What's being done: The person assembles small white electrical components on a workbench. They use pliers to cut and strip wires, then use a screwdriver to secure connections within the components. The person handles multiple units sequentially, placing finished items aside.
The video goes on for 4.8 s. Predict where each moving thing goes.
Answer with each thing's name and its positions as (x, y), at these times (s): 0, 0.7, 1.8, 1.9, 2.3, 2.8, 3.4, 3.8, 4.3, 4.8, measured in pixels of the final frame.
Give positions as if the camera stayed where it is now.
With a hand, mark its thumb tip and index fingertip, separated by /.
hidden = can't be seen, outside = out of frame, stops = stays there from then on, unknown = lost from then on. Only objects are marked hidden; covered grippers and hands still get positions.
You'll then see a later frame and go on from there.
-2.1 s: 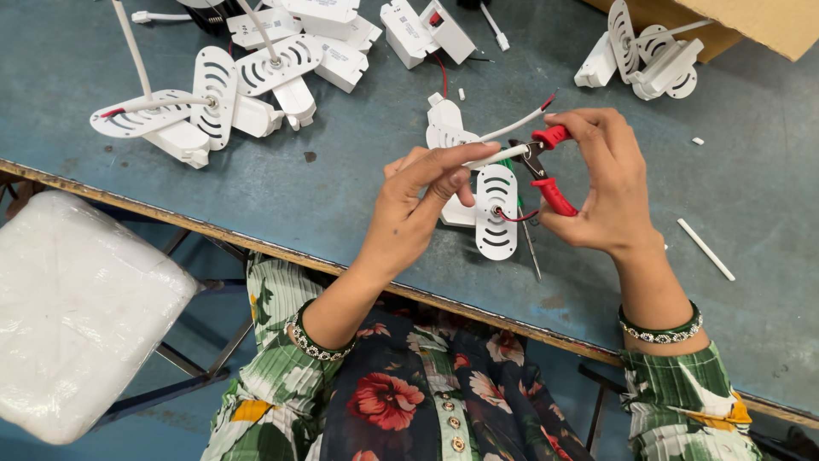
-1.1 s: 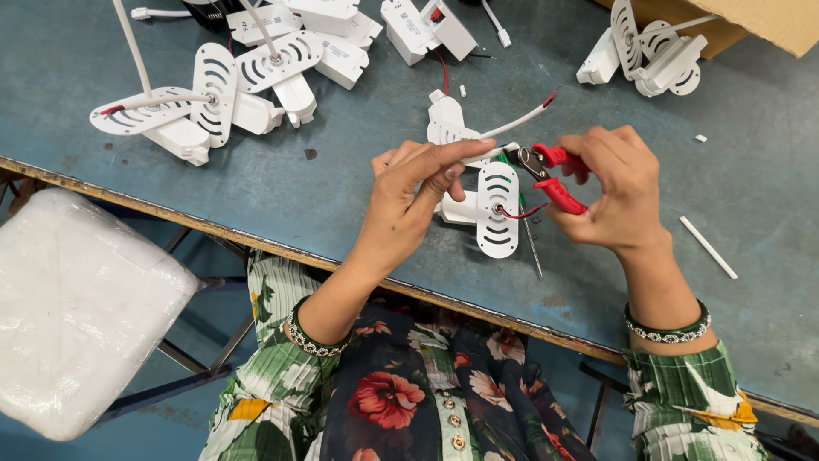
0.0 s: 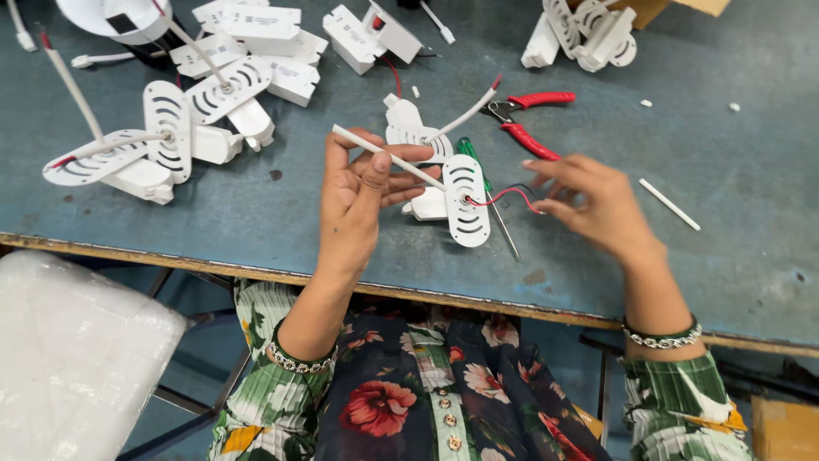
white sleeve tube: (389, 158) (413, 169) (440, 146) (454, 156) (397, 106) (370, 133) (371, 137) (404, 134) (443, 136) (450, 127)
white component with oval slotted plate: (465, 200) (450, 223) (443, 224) (445, 225) (442, 211) (443, 216) (444, 219) (444, 220) (443, 217) (448, 213)
left hand: (379, 152)/(378, 142) (448, 199)/(427, 168) (455, 163)/(456, 156) (458, 172)/(456, 161) (411, 127)/(426, 129) (345, 117)/(362, 102) (363, 125)/(369, 109) (436, 165)/(450, 139) (458, 173)/(466, 154) (455, 168)/(460, 156)
right hand: (537, 205)/(531, 167) (452, 179)/(437, 170) (450, 202)/(441, 190) (459, 189)/(447, 179) (450, 180)/(438, 182) (449, 192)/(441, 195) (439, 194)/(445, 192) (441, 188)/(446, 184) (456, 211)/(454, 195) (451, 201)/(448, 191)

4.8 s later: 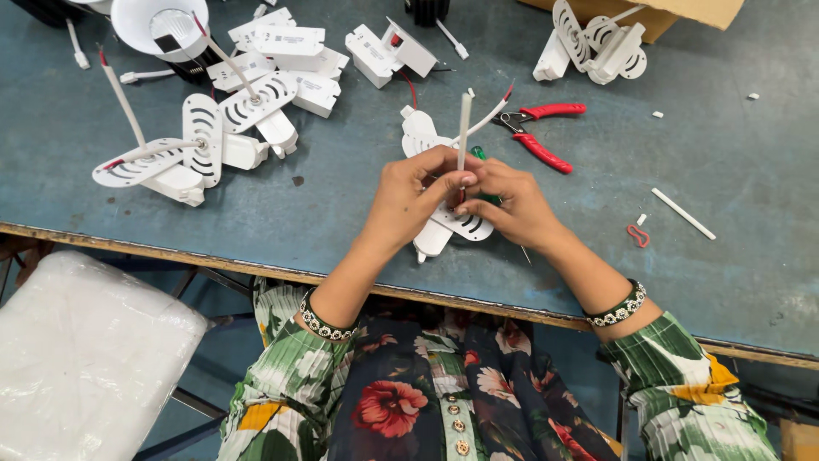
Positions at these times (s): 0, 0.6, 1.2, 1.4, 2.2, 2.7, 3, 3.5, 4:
white sleeve tube: (463, 138) (460, 152) (413, 158) (426, 166) (414, 177) (428, 182) (421, 186) (426, 178) (430, 181)
white component with oval slotted plate: (461, 219) (446, 218) stops
left hand: (468, 176)/(473, 166) (455, 181)/(461, 162) (441, 185)/(416, 182) (444, 195)/(438, 190) (447, 200)/(427, 192) (437, 197)/(444, 186) (447, 204)/(424, 200) (434, 190)/(424, 182) (435, 201)/(439, 192)
right hand: (464, 209)/(462, 200) (442, 200)/(436, 191) (446, 241)/(440, 189) stops

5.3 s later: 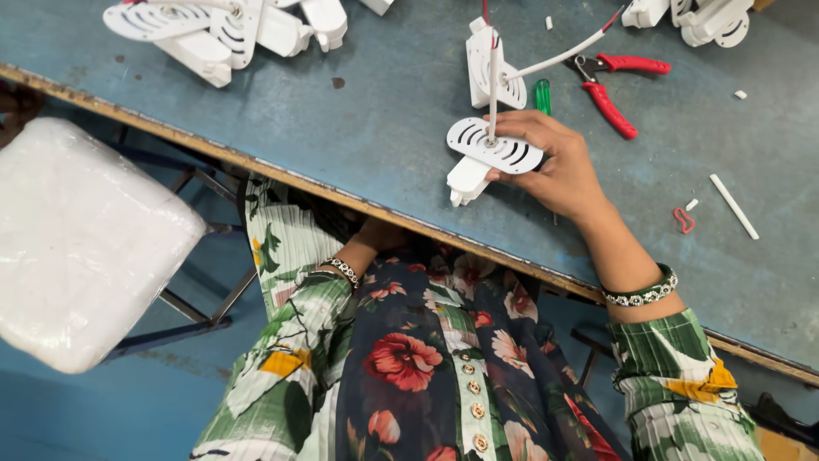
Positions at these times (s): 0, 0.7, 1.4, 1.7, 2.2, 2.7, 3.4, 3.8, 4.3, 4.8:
white sleeve tube: (493, 92) (508, 105) (500, 98) (490, 109) (476, 128) (476, 128) (476, 128) (476, 128) (513, 135) (466, 165)
white component with oval slotted plate: (493, 146) (492, 155) (490, 149) (489, 147) (499, 157) (499, 157) (499, 157) (499, 157) (525, 148) (454, 155)
green-handled screwdriver: (543, 102) (543, 102) (543, 102) (543, 102) (543, 102) (554, 130) (649, 99) (703, 97) (689, 105) (686, 126)
small white module with red terminal: outside outside outside outside outside outside (510, 126) (554, 233) (554, 200) (554, 200)
left hand: (413, 232)/(418, 210) (390, 205)/(389, 185) (390, 213)/(392, 197) (405, 222)/(407, 206) (434, 125)/(446, 117) outside (542, 112)/(544, 65) (590, 225)/(609, 205) (557, 170)/(567, 102) (475, 144)/(492, 134)
right hand: (488, 176)/(490, 131) (487, 182)/(488, 137) (487, 176)/(486, 132) (484, 179)/(488, 130) (542, 153)/(549, 107) (541, 141)/(552, 117) (642, 107)/(653, 82) (713, 82)/(703, 74) (710, 84)/(693, 75) (651, 113)/(653, 119)

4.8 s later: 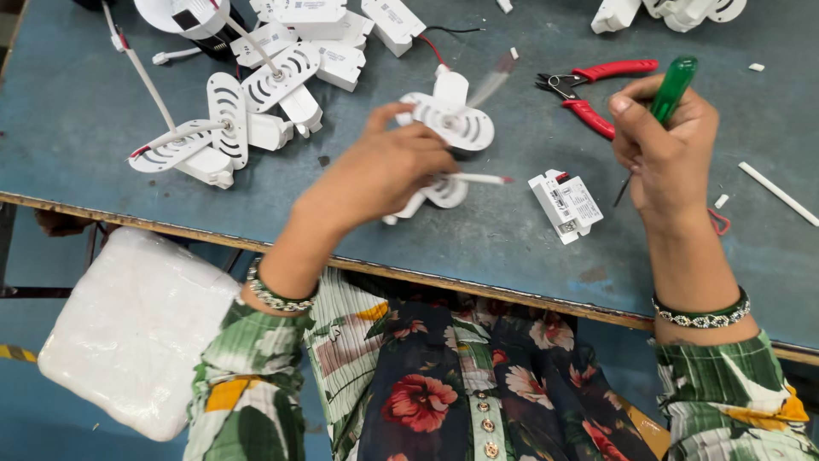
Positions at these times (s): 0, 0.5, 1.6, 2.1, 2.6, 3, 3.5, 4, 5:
white sleeve tube: (471, 178) (436, 189) hidden (437, 180) (429, 175) (428, 170) (466, 175) (470, 152) (477, 207)
white component with oval slotted plate: (433, 192) (393, 161) (395, 175) (406, 164) (397, 155) (393, 155) (398, 159) (390, 141) (389, 219)
white component with oval slotted plate: (447, 120) (401, 109) stops
green-handled screwdriver: (662, 110) (601, 158) (595, 154) (541, 181) (568, 139) (528, 174) (520, 196) (533, 161) (514, 212)
small white module with red terminal: (566, 205) (566, 205) (566, 205) (517, 177) (503, 189) stops
left hand: (442, 183)/(455, 170) (477, 179)/(478, 161) (493, 210)/(489, 205) (485, 217)/(486, 201) (477, 206)/(476, 197) (476, 199)/(470, 186) (372, 155)/(346, 119) (384, 159)/(369, 154) (466, 200)/(464, 206)
right hand: (621, 104)/(626, 108) (551, 156)/(557, 144) (566, 182)/(570, 145) (516, 219)/(524, 148) (537, 180)/(544, 139) (492, 198)/(492, 167) (488, 191)/(490, 181) (507, 156)/(509, 154) (530, 212)/(489, 200)

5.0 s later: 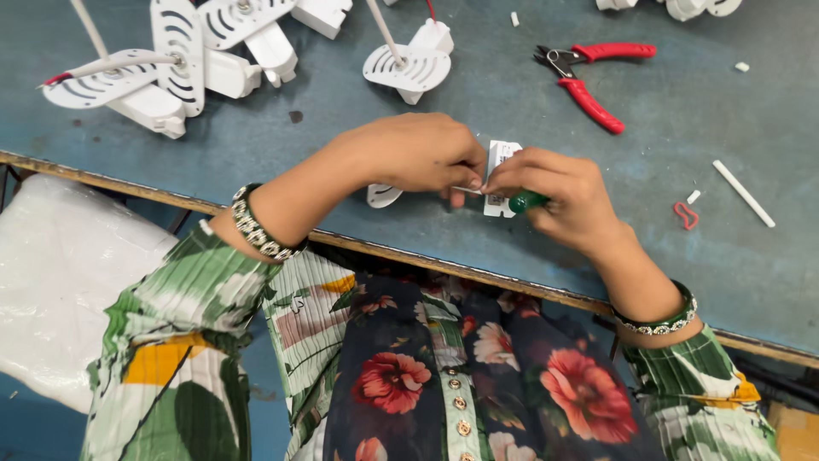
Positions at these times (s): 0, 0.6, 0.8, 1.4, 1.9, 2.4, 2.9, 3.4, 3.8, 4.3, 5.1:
white component with oval slotted plate: (384, 192) (388, 167) (395, 172) (407, 151) stops
green-handled screwdriver: (529, 201) (539, 189) (537, 186) (697, 161) (635, 156) (633, 153) (633, 163) (632, 164) (612, 189) (602, 197) (604, 193)
left hand: (473, 182)/(467, 188) (469, 199)/(473, 193) (473, 206)/(475, 199) (475, 204)/(476, 201) (475, 203)/(477, 198) (475, 203)/(477, 198) (474, 202)/(477, 198) (473, 203)/(475, 199) (477, 204)/(478, 199) stops
right hand: (534, 203)/(497, 185) (530, 190)/(507, 176) (535, 193)/(508, 180) (800, 152)/(678, 175) (709, 148)/(624, 172) (713, 148)/(629, 157) (785, 170)/(632, 173) (747, 146)/(633, 186) (688, 190)/(594, 208) (657, 196)/(581, 215) (640, 195)/(578, 216)

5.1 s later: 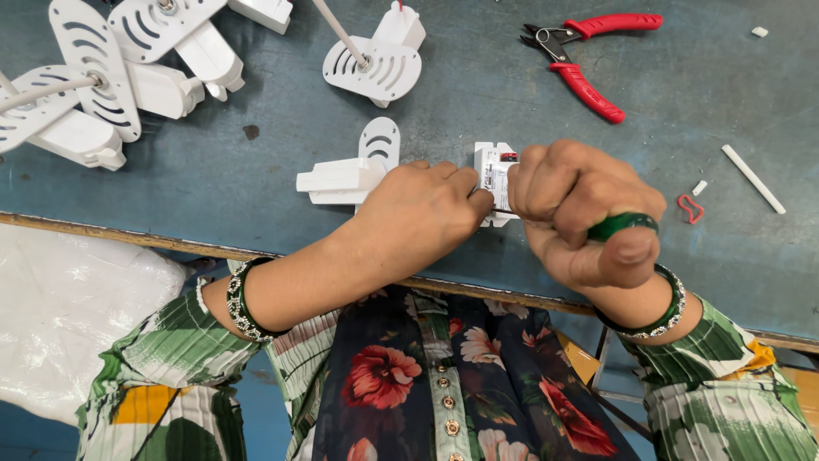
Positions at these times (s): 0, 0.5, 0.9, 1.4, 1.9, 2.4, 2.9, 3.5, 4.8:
green-handled screwdriver: (604, 225) (619, 211) (641, 203) (632, 206) (635, 205) (627, 207) (600, 199) (633, 202) (610, 209)
right hand: (649, 247)/(573, 241) (711, 220)/(595, 221) (775, 203)/(635, 219) (770, 209)/(628, 220) (782, 214)/(633, 217) (761, 217)/(623, 218) (702, 205)/(590, 204) (778, 222)/(636, 202) (712, 232)/(588, 215)

